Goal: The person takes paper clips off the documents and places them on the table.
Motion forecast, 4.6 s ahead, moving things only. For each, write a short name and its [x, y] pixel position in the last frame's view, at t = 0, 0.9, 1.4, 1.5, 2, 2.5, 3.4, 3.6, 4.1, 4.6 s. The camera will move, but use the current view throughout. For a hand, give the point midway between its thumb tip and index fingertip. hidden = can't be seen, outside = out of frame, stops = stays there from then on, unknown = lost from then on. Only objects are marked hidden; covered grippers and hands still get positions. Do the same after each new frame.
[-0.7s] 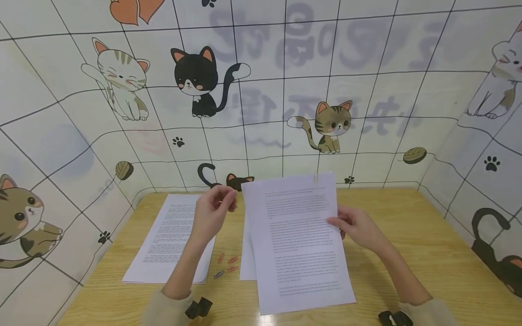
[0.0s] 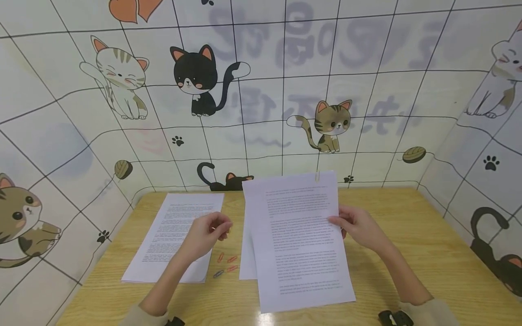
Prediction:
stapled-size stack of printed white pages: [300, 241] [300, 240] [301, 241] [301, 241] [300, 241] [298, 244] [296, 247] [295, 248] stops
yellow paper clip: [317, 177] [318, 176] [318, 176] [318, 176] [318, 176] [314, 178] [310, 181] [309, 182] stops
left hand: [234, 227] [225, 256] [224, 262] [224, 262] [225, 251] [227, 229] [249, 199] [257, 193] [280, 183] [301, 177]

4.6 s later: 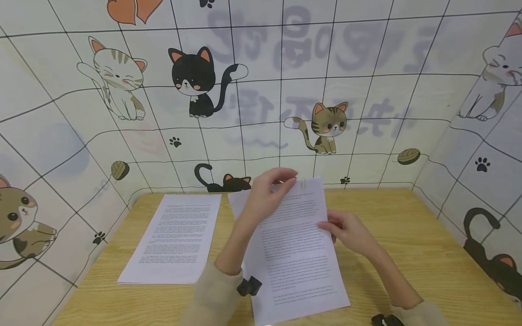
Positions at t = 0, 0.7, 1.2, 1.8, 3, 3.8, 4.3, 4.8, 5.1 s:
yellow paper clip: [303, 184] [303, 185] [300, 179] [294, 181] [258, 232] hidden hidden hidden hidden
left hand: [299, 178] [307, 181] [303, 176] [297, 180] [262, 229] [235, 248] [228, 263] [225, 272] [226, 272]

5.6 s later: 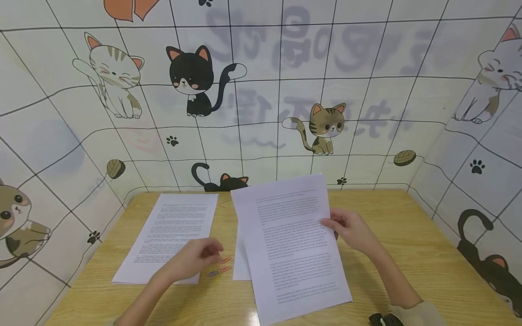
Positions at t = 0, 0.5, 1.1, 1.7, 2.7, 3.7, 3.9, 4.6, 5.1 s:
stapled-size stack of printed white pages: [294, 247] [290, 247] [288, 240] [292, 229] [310, 214] [352, 214] [358, 216] [364, 221] [370, 228]
left hand: [225, 256] [234, 241] [246, 231] [253, 230] [272, 215] [312, 225] [318, 226] [326, 227] [331, 231]
right hand: [323, 222] [321, 222] [322, 219] [328, 213] [350, 208] [389, 201] [394, 201] [398, 203] [400, 212]

